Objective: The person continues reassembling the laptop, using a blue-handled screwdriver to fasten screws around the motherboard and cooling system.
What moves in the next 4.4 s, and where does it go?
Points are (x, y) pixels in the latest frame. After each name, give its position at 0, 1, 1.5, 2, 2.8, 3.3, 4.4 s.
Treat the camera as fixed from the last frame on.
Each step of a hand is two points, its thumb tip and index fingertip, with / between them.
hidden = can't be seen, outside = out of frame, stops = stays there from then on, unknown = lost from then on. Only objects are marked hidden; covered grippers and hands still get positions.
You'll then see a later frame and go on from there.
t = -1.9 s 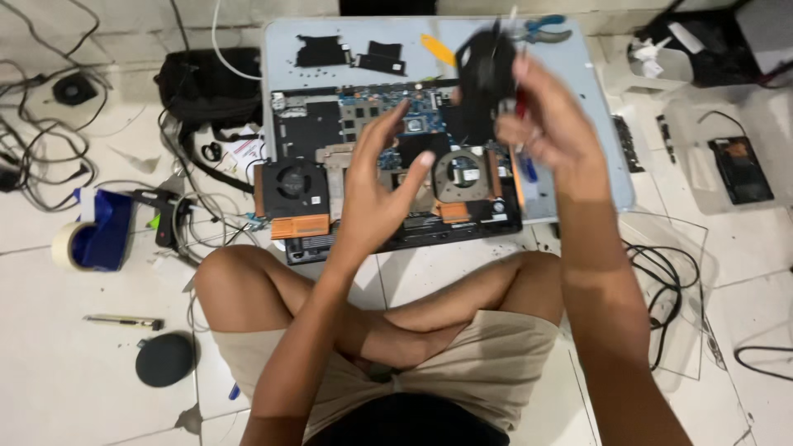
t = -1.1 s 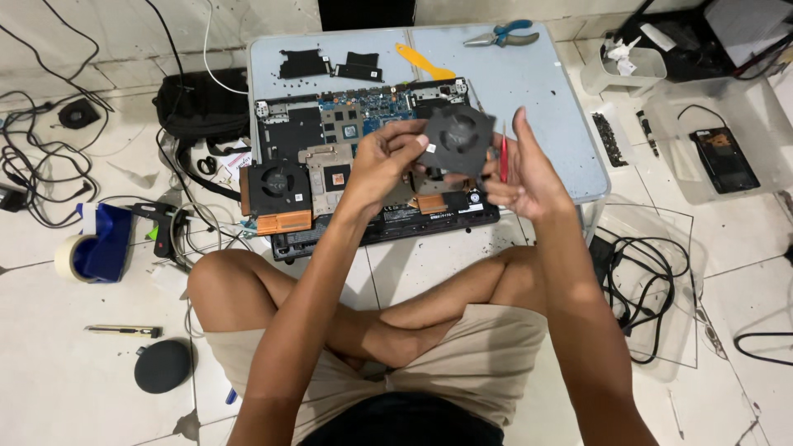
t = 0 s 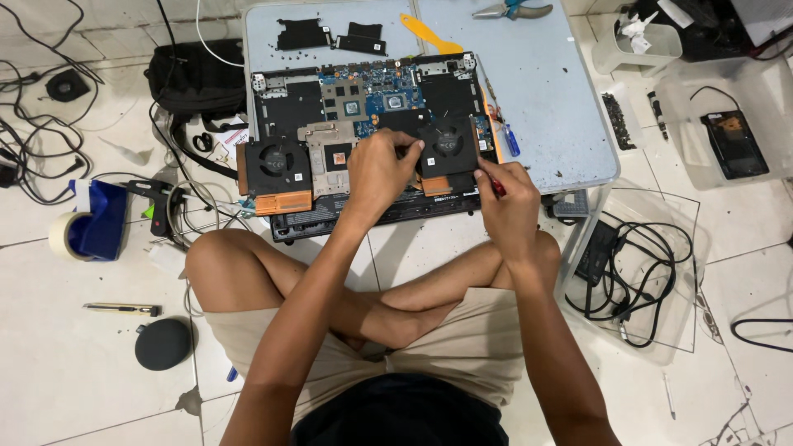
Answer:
red precision screwdriver: (496, 186) (493, 193) (500, 195) (502, 197) (407, 96) (281, 13) (338, 71)
left hand: (419, 147)/(416, 146) (416, 147)/(413, 141) (418, 147)/(412, 140) (420, 150)/(414, 142) (316, 138)/(313, 127) (259, 119)/(257, 107) (283, 95)/(269, 72)
right hand: (481, 174)/(479, 160) (482, 181)/(476, 164) (482, 182)/(484, 172) (482, 181)/(484, 177) (375, 99)/(387, 95) (280, 29)/(290, 32) (302, 74)/(311, 89)

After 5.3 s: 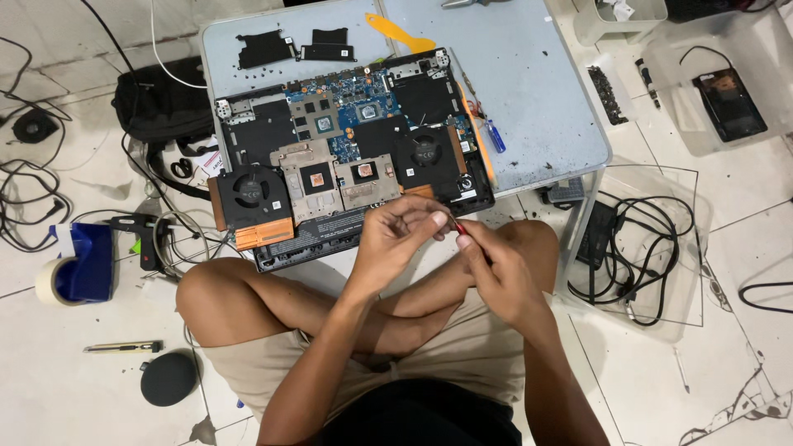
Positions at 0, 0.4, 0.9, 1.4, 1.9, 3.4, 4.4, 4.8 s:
black fan cover plate: (425, 155) (425, 155) (425, 155) (425, 155) (425, 155) (438, 157) (443, 147) (427, 134)
dual-fan heatsink assembly: (337, 178) (337, 178) (337, 178) (337, 178) (337, 178) (336, 170) (337, 167) (320, 160)
red precision screwdriver: (461, 229) (456, 243) (454, 249) (474, 250) (468, 237) (515, 171) (536, 167) (539, 157)
left hand: (443, 219)/(445, 211) (435, 228)/(436, 221) (432, 238)/(432, 230) (443, 242)/(440, 235) (441, 228)/(443, 227) (426, 175)/(421, 125) (429, 176)/(445, 147) (417, 170)/(430, 126)
right hand: (464, 240)/(448, 229) (455, 252)/(441, 238) (454, 257)/(444, 247) (448, 242)/(450, 236) (450, 230)/(454, 224) (499, 167)/(500, 171) (524, 166)/(527, 173) (529, 153)/(527, 155)

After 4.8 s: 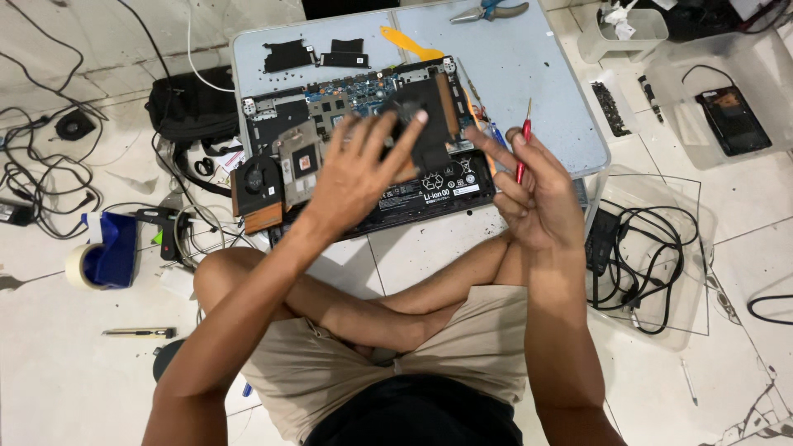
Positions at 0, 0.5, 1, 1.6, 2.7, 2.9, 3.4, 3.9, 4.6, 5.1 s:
dual-fan heatsink assembly: (328, 156) (222, 79) (357, 141) (389, 148) (410, 155) (415, 159) (417, 163) (418, 167) (408, 170) (403, 173)
red precision screwdriver: (524, 142) (507, 165) (463, 221) (477, 243) (560, 134) (562, 116) (550, 97) (544, 96) (464, 140) (406, 161)
left hand: (415, 160)/(425, 117) outside (356, 56)/(336, 55) (355, 70)/(340, 72) (304, 160)/(322, 146) (307, 170)/(323, 170) (328, 185)/(337, 176) (331, 178)/(342, 177) (330, 180)/(343, 179) (327, 178)/(342, 183)
right hand: (514, 138)/(514, 141) (499, 159)/(493, 162) (452, 222)/(446, 219) (473, 234)/(466, 225) (543, 134)/(542, 137) (547, 117)/(547, 117) (530, 98)/(529, 98) (525, 97)/(525, 96) (437, 150)/(440, 143) (384, 164)/(383, 164)

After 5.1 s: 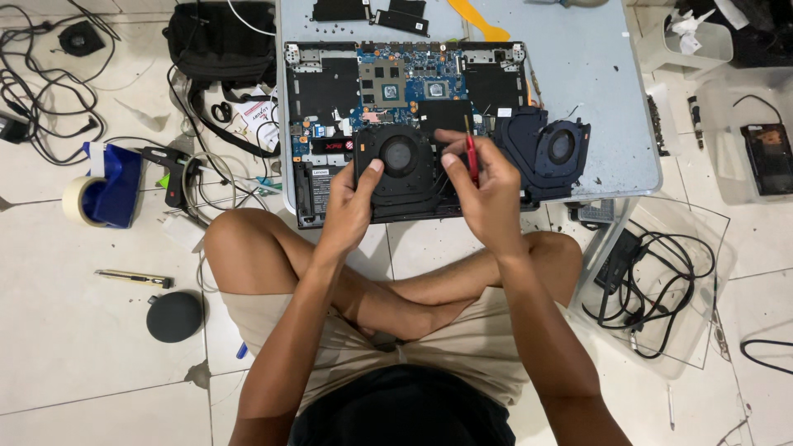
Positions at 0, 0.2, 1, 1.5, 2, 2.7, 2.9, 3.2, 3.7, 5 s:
red precision screwdriver: (472, 155) (468, 148) (477, 161) (461, 171) (462, 134) (464, 134) (464, 134) (464, 134) (452, 139) (451, 128)
left hand: (377, 156)/(392, 165) (376, 155)/(391, 167) (377, 153)/(391, 170) (376, 155)/(390, 175) (380, 154)/(393, 176) (376, 157)/(390, 148) stops
right hand: (447, 154)/(445, 153) (446, 146)/(443, 144) (454, 159)/(454, 155) (444, 170)/(442, 164) (442, 137)/(440, 131) (443, 137)/(443, 133) (445, 137)/(442, 132) (445, 137)/(442, 132) (434, 143)/(432, 135) (429, 141)/(433, 133)

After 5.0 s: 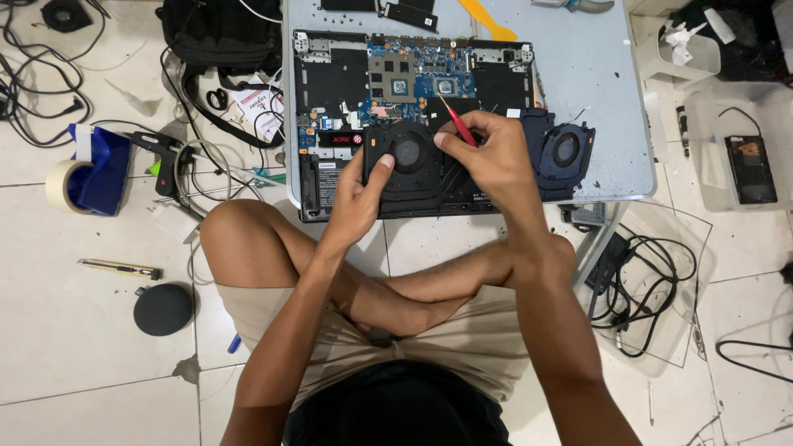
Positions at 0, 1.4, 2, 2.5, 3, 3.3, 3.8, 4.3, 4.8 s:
red precision screwdriver: (461, 126) (455, 119) (453, 120) (452, 119) (453, 119) (455, 108) (499, 94) (508, 125) (486, 154)
right hand: (439, 139)/(443, 131) (435, 133)/(439, 126) (436, 136)/(439, 129) (438, 136)/(441, 130) (438, 134)/(442, 131) (444, 119)/(441, 123) (509, 120)/(502, 94) (513, 125)/(498, 114) (462, 144)/(465, 139)

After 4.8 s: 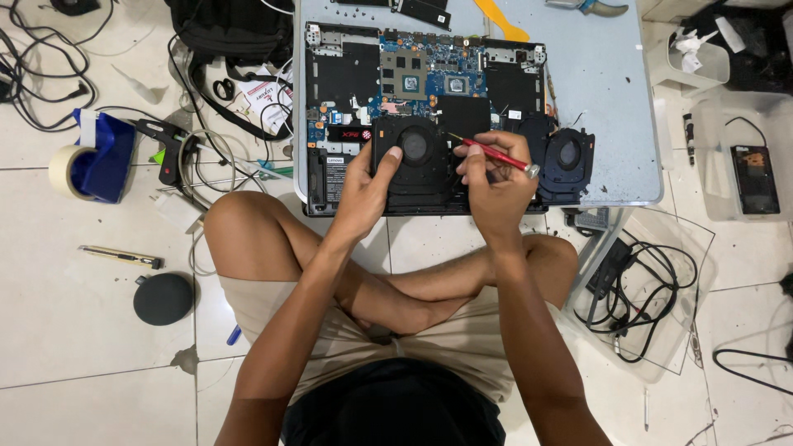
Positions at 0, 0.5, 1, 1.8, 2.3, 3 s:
dual-fan heatsink assembly: (472, 165) (471, 165) (476, 176) (470, 191) stops
red precision screwdriver: (498, 155) (493, 157) (555, 158) (540, 159) (574, 160) (598, 164)
left hand: (396, 147)/(408, 137) (396, 147)/(408, 137) (393, 172)/(402, 159) (387, 207)/(391, 198) stops
right hand: (475, 144)/(478, 139) (471, 145)/(471, 139) (546, 146)/(544, 136) (522, 145)/(518, 139) (576, 143)/(546, 146) (586, 151)/(590, 185)

